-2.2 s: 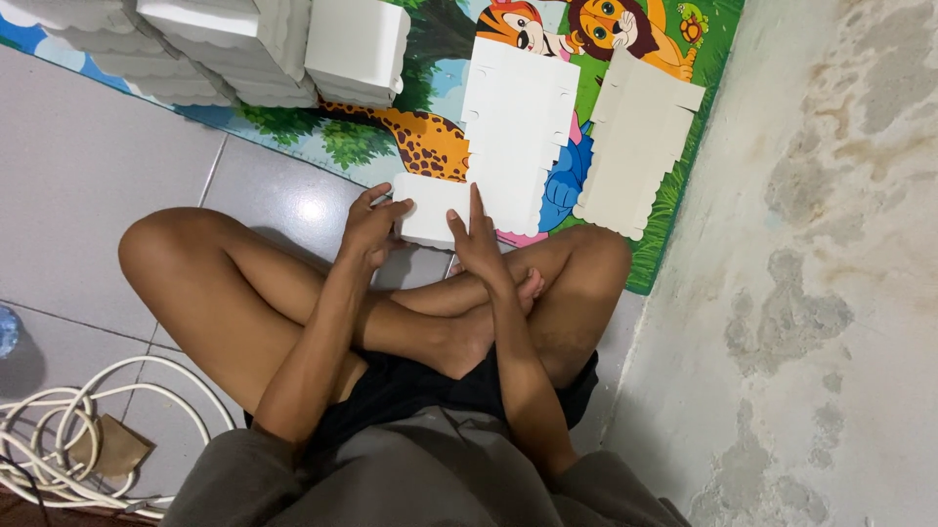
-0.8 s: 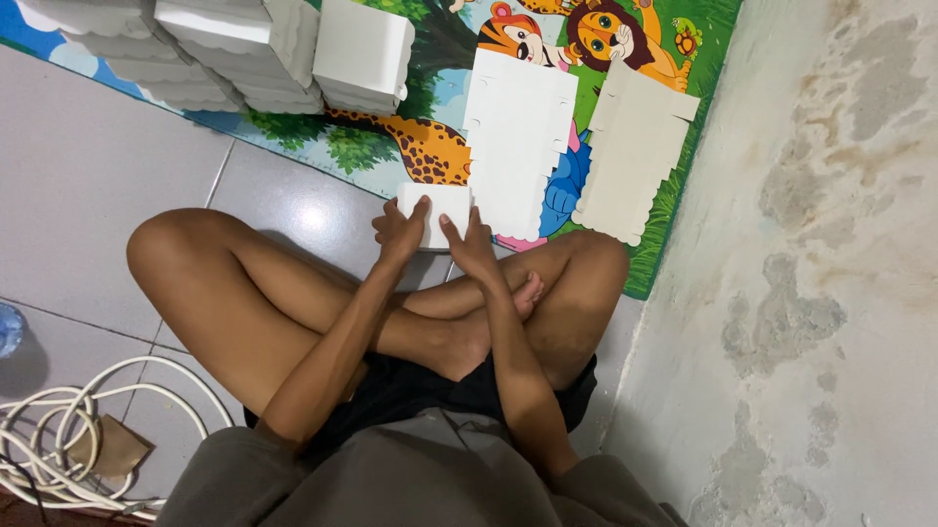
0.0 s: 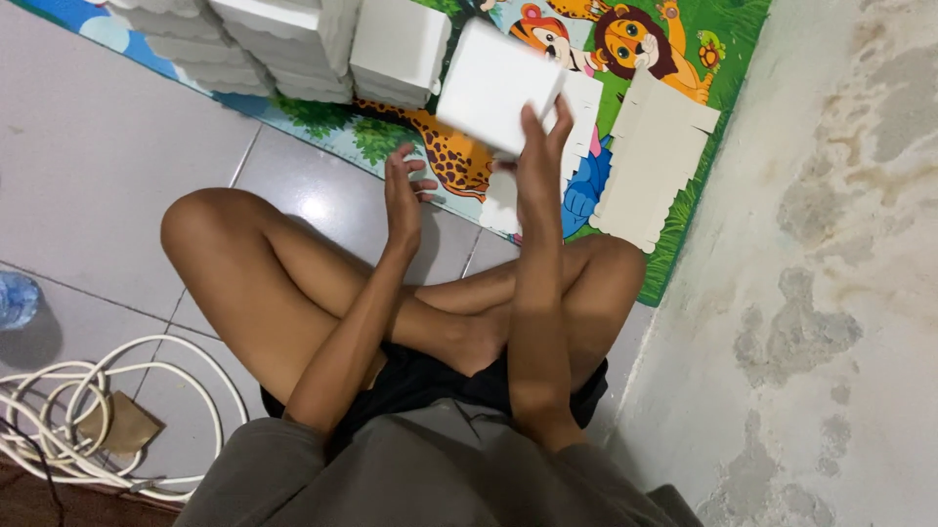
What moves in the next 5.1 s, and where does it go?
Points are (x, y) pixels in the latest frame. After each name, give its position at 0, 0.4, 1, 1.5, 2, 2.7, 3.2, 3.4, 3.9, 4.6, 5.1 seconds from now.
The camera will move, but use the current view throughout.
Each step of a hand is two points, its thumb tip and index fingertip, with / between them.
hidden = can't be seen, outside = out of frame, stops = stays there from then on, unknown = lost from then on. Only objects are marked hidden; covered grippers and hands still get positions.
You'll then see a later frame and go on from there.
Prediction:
white folded cardboard box: (498, 88) (394, 17) (399, 48) stops
white scalloped cardboard box blank: (564, 146) (564, 146) (564, 146) (564, 146) (526, 152) (499, 243) (501, 164) (508, 165) (502, 179) (479, 146) (477, 154)
left hand: (392, 159)/(412, 146) (432, 160)/(434, 158) (450, 185)/(453, 181) (463, 202)/(459, 179) (342, 78)/(397, 23) (467, 202)/(468, 188) (429, 162)/(415, 144) (433, 165)/(398, 132) (424, 222)/(403, 187) (475, 264)/(475, 209) (464, 230)/(457, 208)
right hand: (529, 108)/(551, 93) (421, 21)/(448, 19) (485, 135)/(526, 103) (505, 218)/(569, 178) (503, 199)/(541, 179) (553, 230)/(513, 214) (512, 235)/(520, 222) (520, 229)/(525, 221) (502, 251)/(547, 204) (481, 232)/(484, 203) (484, 214)/(505, 212)

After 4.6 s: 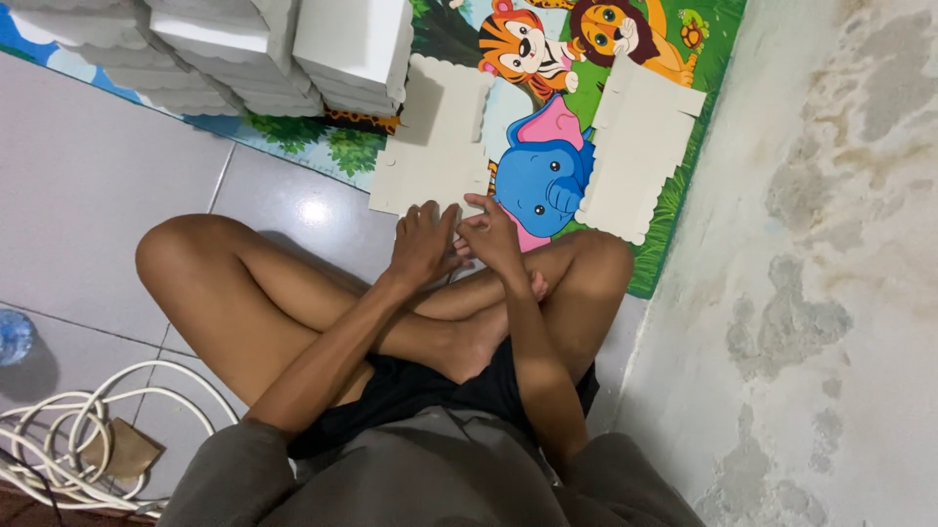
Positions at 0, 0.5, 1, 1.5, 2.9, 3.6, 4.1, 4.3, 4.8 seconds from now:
left hand: (459, 262)/(456, 205) (444, 228)/(437, 206) (439, 205)/(424, 187) (454, 234)/(457, 202) (448, 217)/(451, 216) (451, 223)/(452, 227) (454, 229)/(457, 216) (451, 232)/(454, 219) (450, 235)/(461, 223)
right hand: (461, 229)/(464, 200) (464, 210)/(488, 206) (440, 228)/(445, 231) (456, 216)/(460, 223) (456, 216)/(460, 225) (460, 219)/(462, 226) (458, 222)/(457, 226) (455, 227)/(453, 227) (450, 225)/(469, 227)

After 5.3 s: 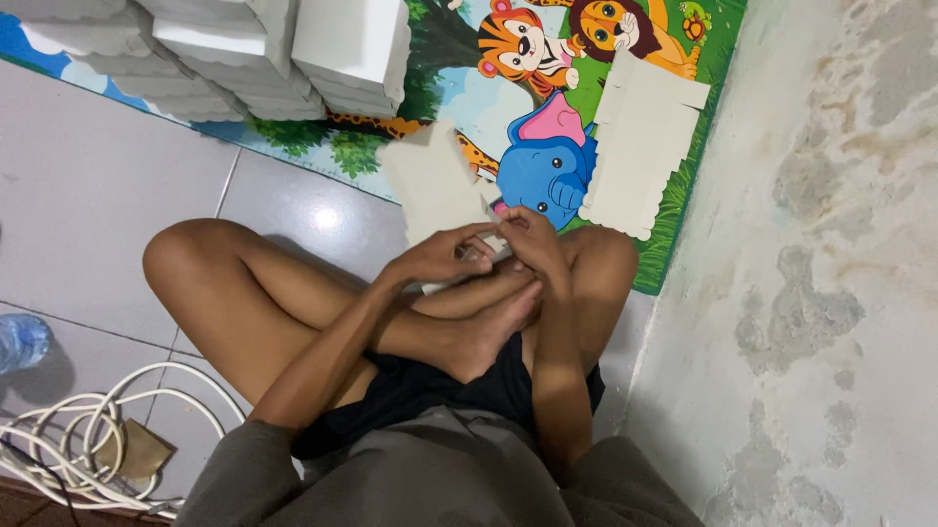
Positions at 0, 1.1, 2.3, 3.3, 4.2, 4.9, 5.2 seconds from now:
white scalloped cardboard box blank: (447, 205) (409, 182) (374, 213) (391, 213) (413, 208) stops
left hand: (491, 268)/(499, 227) (452, 227)/(457, 175) (439, 206)/(441, 202) (445, 218)/(455, 206) (452, 213)/(448, 208) (450, 214)/(457, 204) (450, 217)/(456, 209)
right hand: (495, 227)/(495, 220) (486, 208)/(500, 174) (450, 212)/(452, 214) (458, 209)/(459, 213) stops

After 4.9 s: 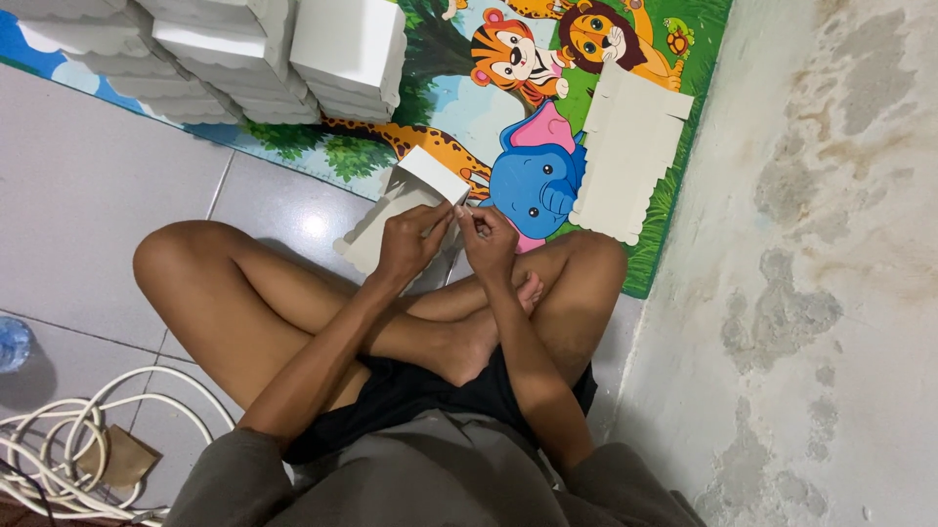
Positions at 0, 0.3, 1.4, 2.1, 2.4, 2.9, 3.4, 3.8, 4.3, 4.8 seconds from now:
white scalloped cardboard box blank: (403, 208) (405, 209) (404, 214) (408, 218) (409, 218) (412, 216) (409, 224) (430, 239) (437, 243) (427, 236)
left hand: (448, 215)/(455, 205) (447, 218)/(454, 210) (449, 207)/(447, 210) (445, 221)/(451, 222) (448, 221)/(450, 234) (447, 217)/(450, 217) (447, 234)/(458, 234) (462, 274)/(454, 283) (488, 283)/(489, 274) (422, 188)/(437, 188)
right hand: (457, 208)/(459, 210) (457, 208)/(458, 213) (458, 209)/(460, 209) (455, 216)/(459, 220) (449, 227)/(466, 224) (454, 222)/(461, 221) (456, 219)/(468, 235) (508, 197)/(473, 178) (493, 197)/(479, 229) (438, 225)/(454, 187)

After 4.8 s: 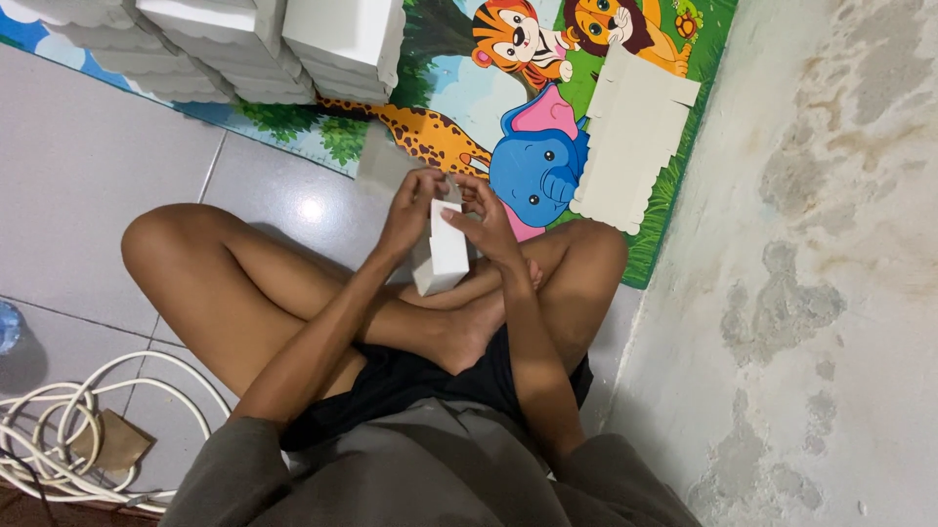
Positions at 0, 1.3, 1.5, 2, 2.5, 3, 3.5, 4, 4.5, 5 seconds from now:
white scalloped cardboard box blank: (428, 222) (444, 166) (445, 165) (462, 175) (444, 178) (457, 175) (431, 177) (408, 172) (391, 176) (404, 198)
left hand: (423, 173)/(438, 173) (415, 188)/(384, 183) (418, 182)/(405, 182) (425, 200)/(438, 156) (411, 160)/(415, 166) (421, 184)/(395, 160) (462, 210)/(448, 199) (432, 187)/(427, 181) (423, 182)/(423, 184) (427, 195)/(428, 209)
right hand: (439, 212)/(457, 172) (487, 190)/(489, 176) (487, 192)/(488, 179) (454, 211)/(485, 172) (469, 210)/(469, 196) (481, 216)/(483, 208) (461, 209)/(451, 187) (438, 193)/(445, 186) (444, 203)/(441, 204) (461, 192)/(452, 202)

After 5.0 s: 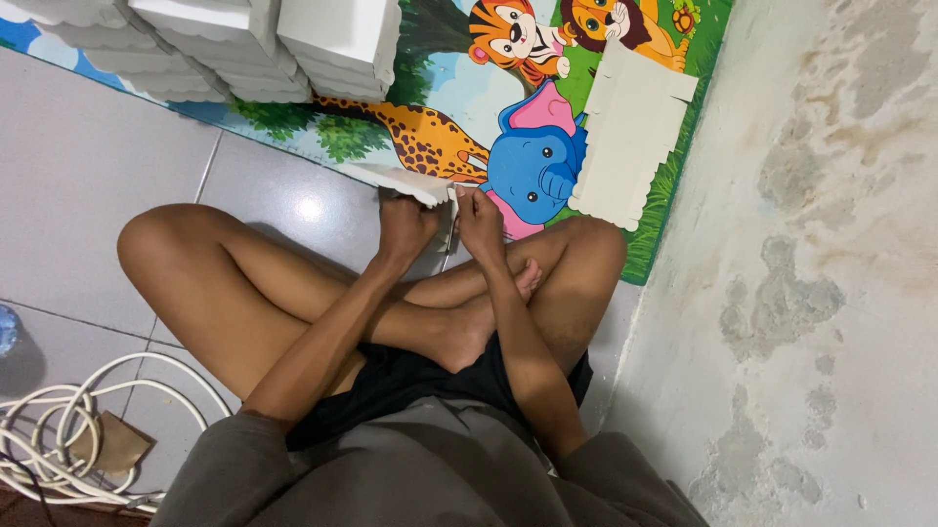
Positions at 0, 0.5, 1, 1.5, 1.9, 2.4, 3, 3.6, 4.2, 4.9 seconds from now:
white scalloped cardboard box blank: (406, 196) (416, 198) (412, 202) (418, 199) (410, 198) (406, 194) (398, 206) (406, 231) (433, 254) (413, 225)
left hand: (429, 193)/(431, 207) (451, 194)/(443, 215) (453, 190)/(445, 202) (443, 210)/(439, 175) (443, 200)/(439, 185) (443, 219)/(441, 194) (413, 240)/(411, 223) (417, 237)/(410, 226) (414, 246)/(416, 253) (450, 211)/(447, 201)
right hand: (462, 190)/(454, 200) (461, 185)/(452, 198) (461, 188)/(458, 201) (456, 193)/(457, 209) (450, 199)/(454, 204) (449, 202)/(453, 201) (444, 209)/(449, 207) (449, 234)/(440, 196) (429, 222)/(429, 201) (454, 187)/(459, 198)

